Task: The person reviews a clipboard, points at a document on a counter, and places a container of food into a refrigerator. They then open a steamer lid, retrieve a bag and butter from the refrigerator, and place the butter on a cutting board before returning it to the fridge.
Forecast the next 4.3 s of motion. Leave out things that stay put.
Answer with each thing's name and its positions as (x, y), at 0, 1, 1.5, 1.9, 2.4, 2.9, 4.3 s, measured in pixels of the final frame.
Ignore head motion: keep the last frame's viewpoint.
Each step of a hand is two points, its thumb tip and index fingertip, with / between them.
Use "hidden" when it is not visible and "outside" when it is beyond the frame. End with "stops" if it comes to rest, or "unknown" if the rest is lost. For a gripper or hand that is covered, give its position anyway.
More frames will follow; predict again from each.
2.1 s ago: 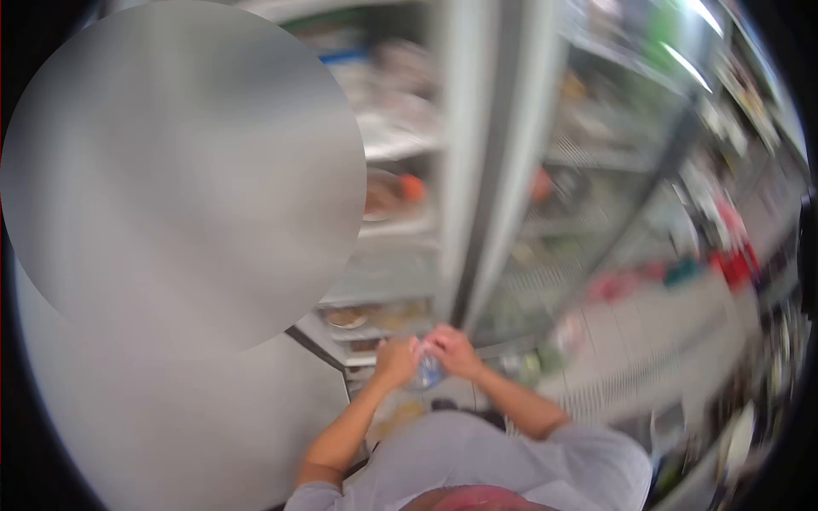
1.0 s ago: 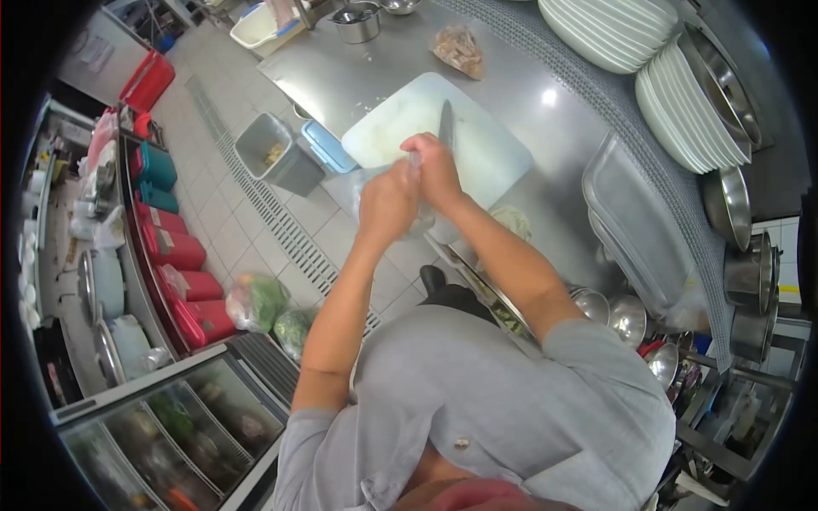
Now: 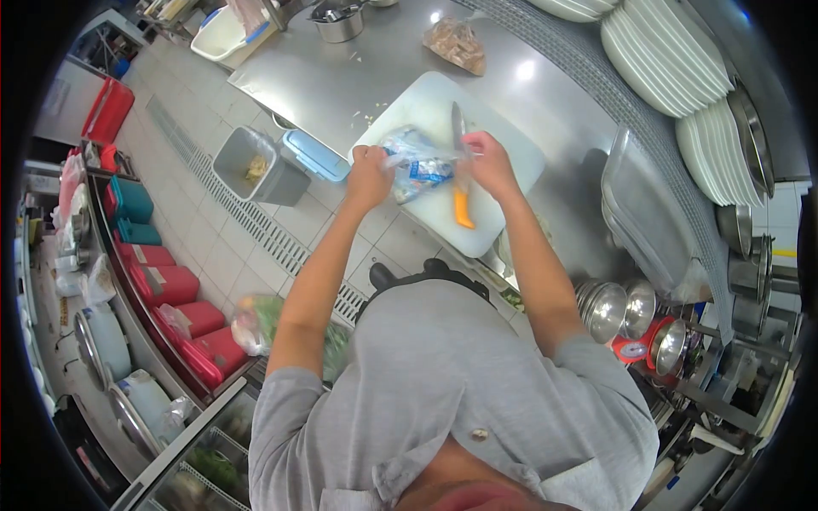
clear plastic bag: (415, 160) (421, 147) (435, 151) (518, 189) (575, 205) (583, 221) (546, 99)
blue-printed plastic bag: (419, 170) (425, 175) (436, 161) (522, 192) (573, 213) (583, 225) (562, 185)
left hand: (391, 169)/(385, 156) (386, 140)/(384, 141) (397, 128)/(399, 135) (499, 145)/(496, 149) (571, 193)/(561, 174) (566, 189)/(564, 186) (500, 48)/(507, 50)
right hand: (464, 157)/(469, 148) (448, 162)/(440, 147) (475, 153)/(479, 141) (562, 188)/(559, 194) (585, 231)/(586, 233) (606, 249)/(597, 250) (545, 217)/(576, 215)

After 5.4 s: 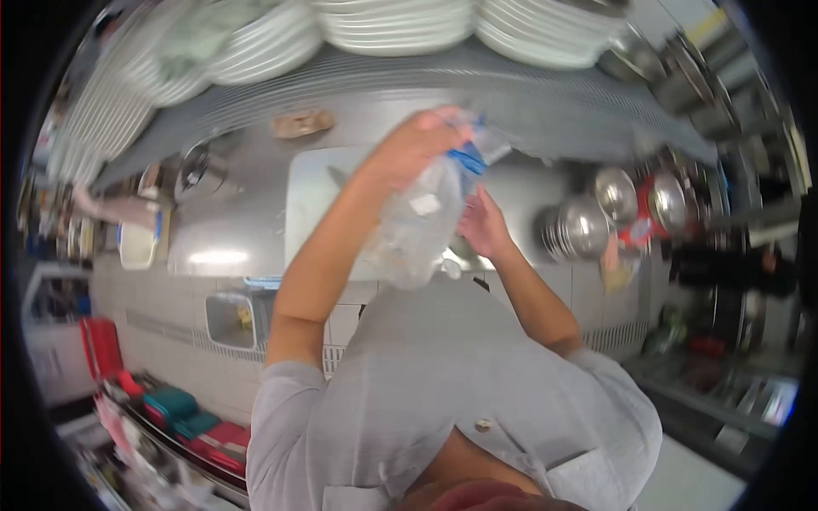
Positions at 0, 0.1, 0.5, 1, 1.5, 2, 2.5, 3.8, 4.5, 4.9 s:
clear plastic bag: (413, 230) (414, 231) (405, 236) (403, 239) (394, 219) (421, 219) (410, 200) hidden hidden hidden
blue-printed plastic bag: (465, 156) (469, 156) (443, 174) (489, 187) (520, 175) (466, 175) (420, 158) (386, 175) (371, 182) (361, 180)
blue and white butter pack: hidden hidden hidden hidden hidden hidden (517, 166) (510, 183) (496, 154) (496, 154)
left hand: (466, 132)/(466, 117) (464, 129)/(460, 111) (416, 122)/(428, 113) (432, 189)/(431, 180) (426, 157)/(422, 148) (449, 165)/(452, 159) (392, 156)/(403, 143) (385, 191)/(388, 177) (369, 198)/(372, 185) (359, 194)/(363, 180)
right hand: (481, 186)/(455, 194) (484, 186)/(446, 194) (506, 182)/(470, 175) (528, 153)/(535, 158) (537, 129)/(544, 132) (457, 198)/(468, 172) (445, 183)/(450, 158) (514, 162)/(531, 170) (482, 199)/(520, 176) (497, 212)/(527, 197)

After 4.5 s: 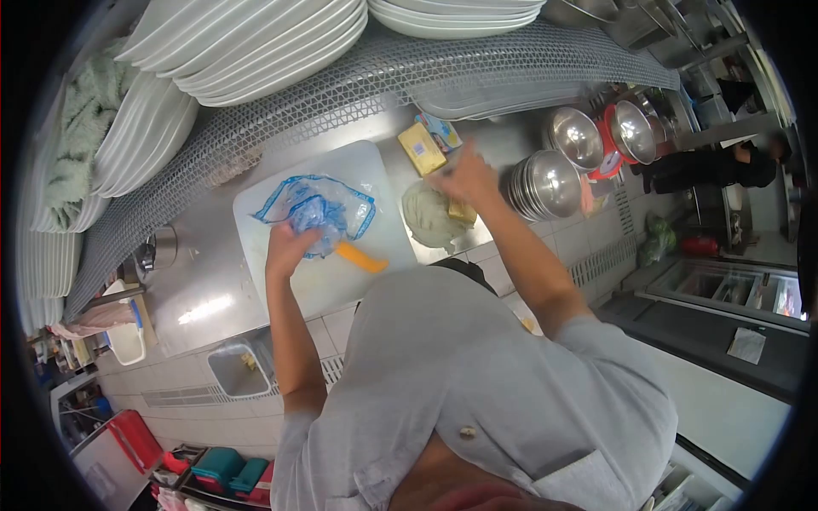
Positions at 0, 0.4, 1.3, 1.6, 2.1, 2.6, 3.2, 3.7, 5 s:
blue-printed plastic bag: (316, 212) (304, 214) (297, 243) (309, 236) (401, 182) (392, 170) (568, 345) (614, 398) (636, 390)
gold-wrapped butter block: (421, 148) (421, 148) (421, 148) (421, 148) hidden hidden (601, 370) (622, 477) (621, 437)
gold-wrapped butter block: (461, 210) (467, 181) (424, 147) hidden hidden hidden hidden hidden hidden
blue and white butter pack: (441, 132) (441, 132) (435, 129) (410, 150) (407, 144) (409, 142) (603, 391) (612, 487) (623, 441)
left hand: (319, 230)/(318, 213) (307, 231)/(307, 213) (301, 270)/(293, 244) (312, 259)/(308, 235) (380, 195)/(383, 181) (368, 193)/(372, 182) (559, 345)/(591, 323) (622, 389)/(628, 385) (643, 387)/(646, 375)
right hand: (438, 186)/(472, 148) (457, 195)/(485, 168) (435, 149)/(454, 130) (413, 171)/(435, 147) (414, 154)/(425, 160) (397, 176)/(400, 169) (587, 386)/(594, 366) (609, 480)/(608, 475) (624, 439)/(615, 445)

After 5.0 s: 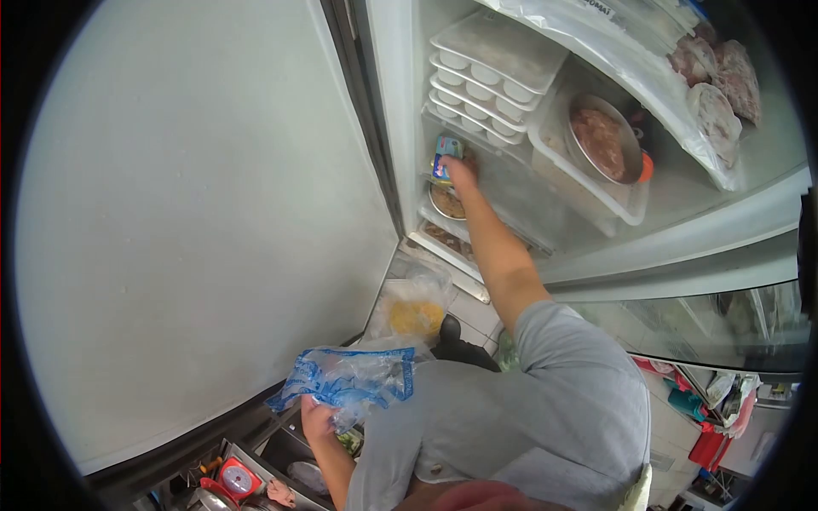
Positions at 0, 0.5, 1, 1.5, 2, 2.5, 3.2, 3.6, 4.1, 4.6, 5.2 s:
blue-printed plastic bag: (348, 379) (356, 377) (351, 377) (349, 377) (357, 349) (364, 333) (364, 319) (367, 318) (364, 327) (367, 402) (340, 464)
blue and white butter pack: (447, 157) (442, 150) (460, 151) (465, 179) (472, 180) (472, 180) (472, 180) (472, 180) (472, 180) (472, 180) hidden
gray refrigerator door: (198, 230) (198, 230) (198, 230) (198, 230) (198, 230) (198, 230) (198, 230) (198, 230) (198, 230) (198, 230) (480, 298)
left hand: (335, 408)/(319, 373) (339, 401)/(328, 359) (334, 402)/(326, 365) (335, 402)/(325, 365) (341, 369)/(339, 345) (348, 352)/(353, 337) (346, 342)/(350, 324) (346, 341)/(353, 324) (348, 342)/(354, 334) (339, 401)/(339, 394) (342, 478)/(337, 470)
right hand: (442, 157)/(461, 150) (441, 147)/(462, 146) (461, 152)/(466, 154) (470, 179)/(471, 188) (455, 245)/(460, 234) unknown

